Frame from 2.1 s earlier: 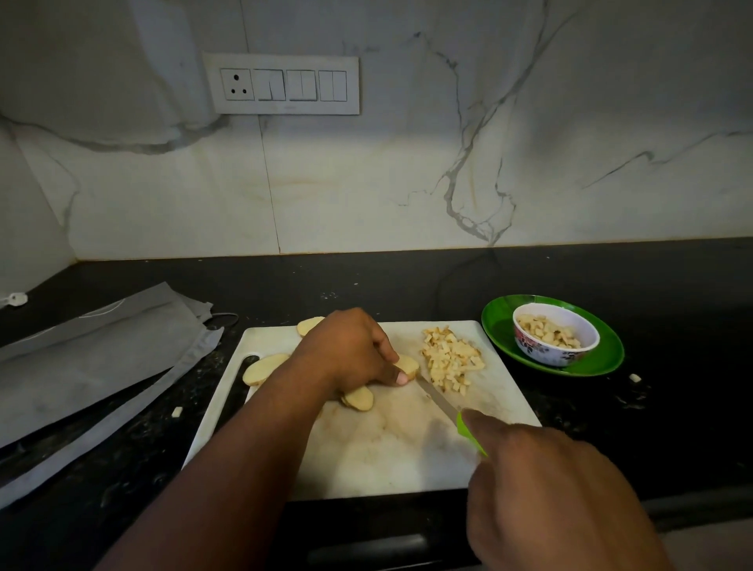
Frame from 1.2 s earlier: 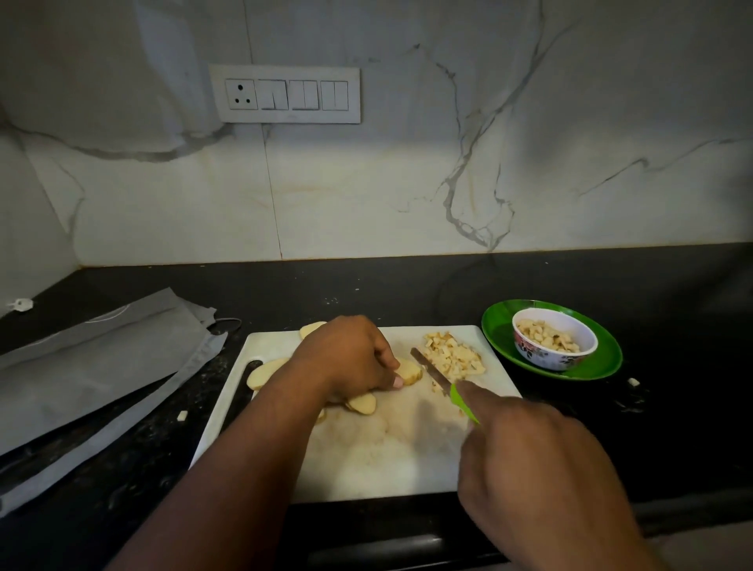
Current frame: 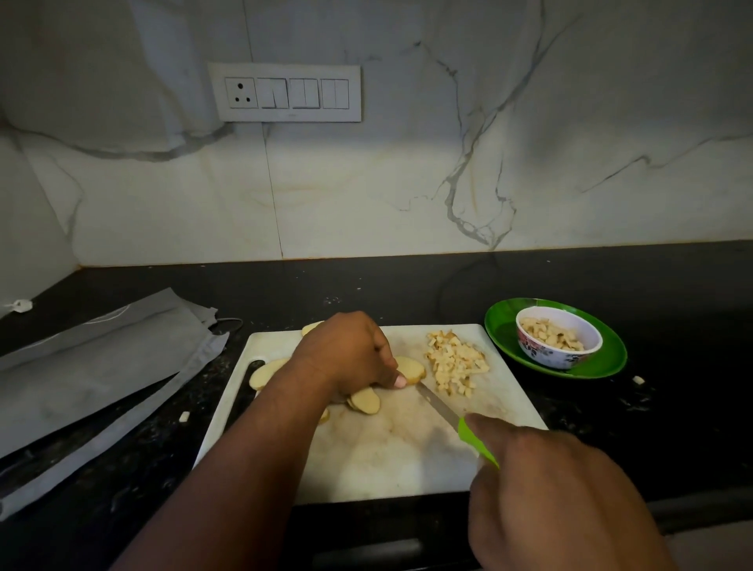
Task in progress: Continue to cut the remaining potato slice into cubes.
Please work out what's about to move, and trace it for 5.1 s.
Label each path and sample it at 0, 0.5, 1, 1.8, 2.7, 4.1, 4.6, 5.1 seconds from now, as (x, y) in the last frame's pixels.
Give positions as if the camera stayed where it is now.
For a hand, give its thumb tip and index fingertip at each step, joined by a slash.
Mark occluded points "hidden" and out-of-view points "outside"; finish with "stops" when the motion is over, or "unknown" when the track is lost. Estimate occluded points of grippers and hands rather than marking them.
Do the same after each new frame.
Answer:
green-handled knife: (458, 424) (438, 407) (419, 376) (420, 396) (439, 418) (409, 393) (459, 386) (470, 370)
left hand: (405, 376)/(394, 370) (398, 372)/(396, 366) (399, 373)/(398, 365) (393, 369)/(394, 360) (390, 369)/(391, 359) (391, 374)/(391, 366) (400, 373)/(397, 360) (440, 380)/(425, 355)
right hand: (454, 436)/(446, 361) (436, 434)/(432, 363) (420, 401)/(416, 354) (427, 430)/(417, 369) (442, 442)/(428, 369) (416, 430)/(410, 362) (464, 436)/(457, 369) (481, 411)/(477, 361)

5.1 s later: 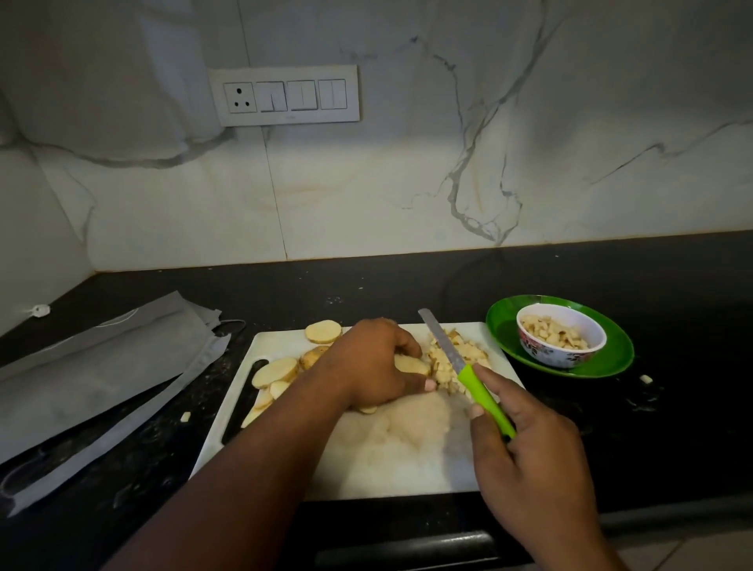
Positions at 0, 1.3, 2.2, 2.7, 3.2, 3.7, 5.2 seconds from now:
green-handled knife: (464, 371) (460, 374) (458, 377) (454, 416) stops
potato slice: (411, 367) (410, 375) (401, 392) (403, 391) (412, 389) stops
left hand: (436, 380)/(424, 355) (445, 393)/(429, 361) (412, 413)/(422, 372) (400, 412)/(400, 374) (386, 404)/(405, 370) (394, 406)/(400, 376) (414, 415)/(415, 375)
right hand: (474, 412)/(471, 361) (473, 409)/(469, 361) (467, 412)/(462, 363) (472, 464)/(455, 418) (470, 471)/(452, 426) (471, 485)/(455, 427) (467, 486)/(454, 427)

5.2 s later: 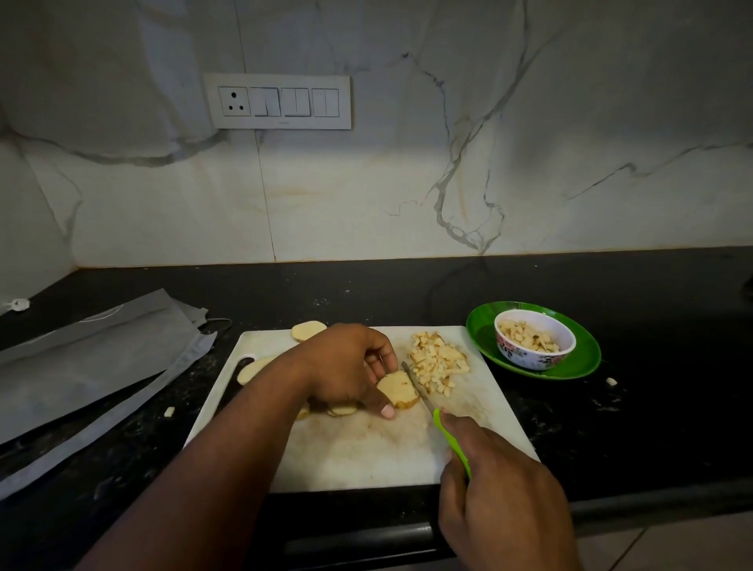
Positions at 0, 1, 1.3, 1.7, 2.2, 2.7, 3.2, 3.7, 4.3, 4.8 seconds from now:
green-handled knife: (434, 412) (437, 409) (423, 401) (421, 413) (439, 418) (429, 447) (407, 398) (427, 422) (410, 434) (405, 404)
left hand: (395, 412)/(397, 374) (405, 412)/(399, 375) (406, 410)/(397, 377) (406, 410)/(396, 379) (406, 411)/(394, 380) (407, 410)/(393, 380) (403, 411)/(392, 381) (402, 411)/(394, 380) (394, 399)/(389, 379) (393, 396)/(380, 379)
right hand: (442, 479)/(432, 423) (434, 443)/(428, 384) (423, 429)/(416, 380) (422, 447)/(414, 389) (434, 452)/(435, 389) (398, 508)/(396, 460) (403, 421)/(402, 370) (410, 443)/(406, 378) (404, 467)/(392, 428) (399, 431)/(402, 375)

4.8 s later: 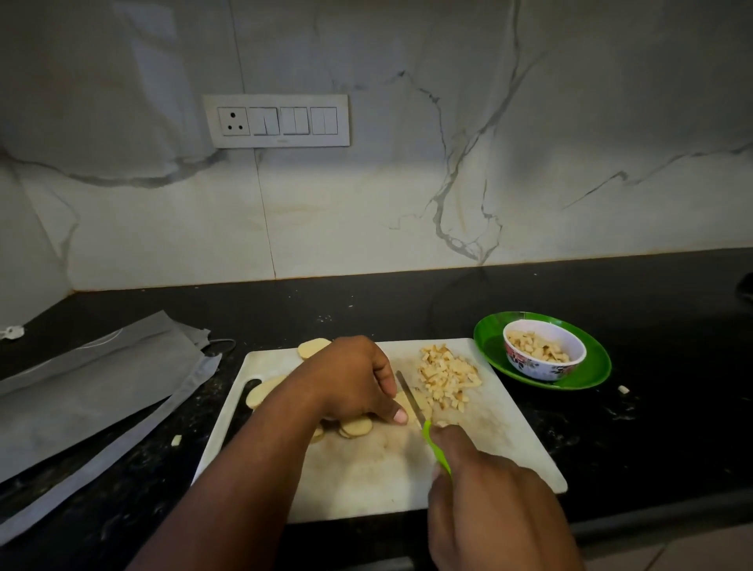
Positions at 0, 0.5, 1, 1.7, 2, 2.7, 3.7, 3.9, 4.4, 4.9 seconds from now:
green-handled knife: (425, 424) (426, 452) (436, 446) (418, 459) (438, 469) (432, 409) (455, 399) (462, 423) (448, 432) (449, 413)
potato slice: (411, 404) (415, 408) (411, 409) (413, 409) (415, 407) (411, 405) (411, 405) (411, 405) (429, 396) (440, 385)
left hand: (407, 414)/(393, 397) (408, 418)/(395, 400) (395, 415)/(396, 401) (394, 410)/(394, 402) (397, 400)/(396, 404) (407, 403)/(413, 346) (413, 377)/(409, 308) (403, 362)/(400, 304) (409, 355)/(404, 317) (393, 345)/(391, 321)
right hand: (420, 452)/(420, 394) outside/(411, 500) (428, 471)/(429, 411) (413, 498)/(409, 429) (439, 491)/(439, 438) (453, 446)/(434, 423) (473, 439)/(456, 416) (467, 469)/(455, 431) (458, 456)/(441, 401) (473, 474)/(453, 426)

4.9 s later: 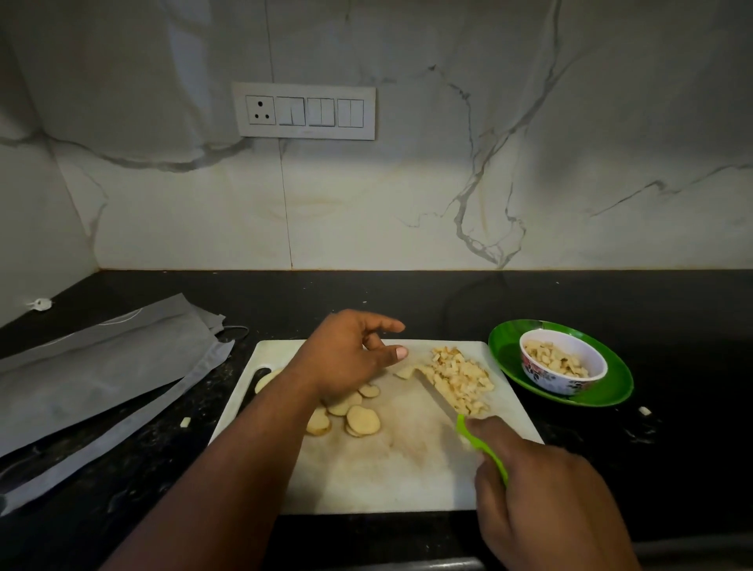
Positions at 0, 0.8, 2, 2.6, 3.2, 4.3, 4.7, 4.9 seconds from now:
green-handled knife: (458, 420) (443, 408) (451, 408) (452, 406) (444, 400) (440, 385) (449, 418) (445, 392)
potato slice: (345, 403) (346, 393) (380, 356) (391, 376) (397, 371) (408, 375) stops
left hand: (405, 345)/(405, 321) (345, 408)/(356, 378) (387, 341)/(380, 355) (400, 356)/(403, 328) (408, 378)/(397, 357) (405, 377)/(402, 365) stops
right hand: (479, 486)/(461, 434) (450, 461)/(442, 416) (456, 431)/(449, 386) (454, 433)/(447, 387) (447, 419)/(441, 368) (440, 399)/(436, 364) (445, 432)/(437, 378) (447, 408)/(440, 362)

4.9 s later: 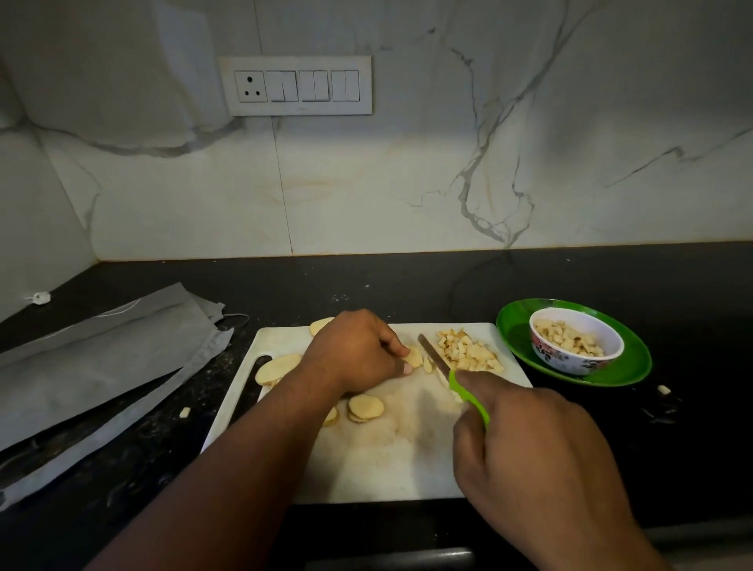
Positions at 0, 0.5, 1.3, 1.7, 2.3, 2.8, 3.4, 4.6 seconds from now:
green-handled knife: (451, 374) (451, 400) (421, 373) (435, 383) (440, 388) (426, 407) (409, 383) (456, 371)
left hand: (411, 363)/(408, 349) (410, 364)/(406, 352) (402, 363)/(399, 355) (402, 361)/(398, 355) (394, 359)/(394, 355) (394, 358)/(394, 356) (388, 358)/(392, 353) (433, 371)/(420, 330)
right hand: (453, 392)/(445, 343) (448, 420)/(439, 361) (418, 392)/(415, 356) (444, 437)/(434, 398) (444, 444)/(432, 403) (421, 433)/(407, 375) (412, 413)/(405, 365) (467, 404)/(459, 369)

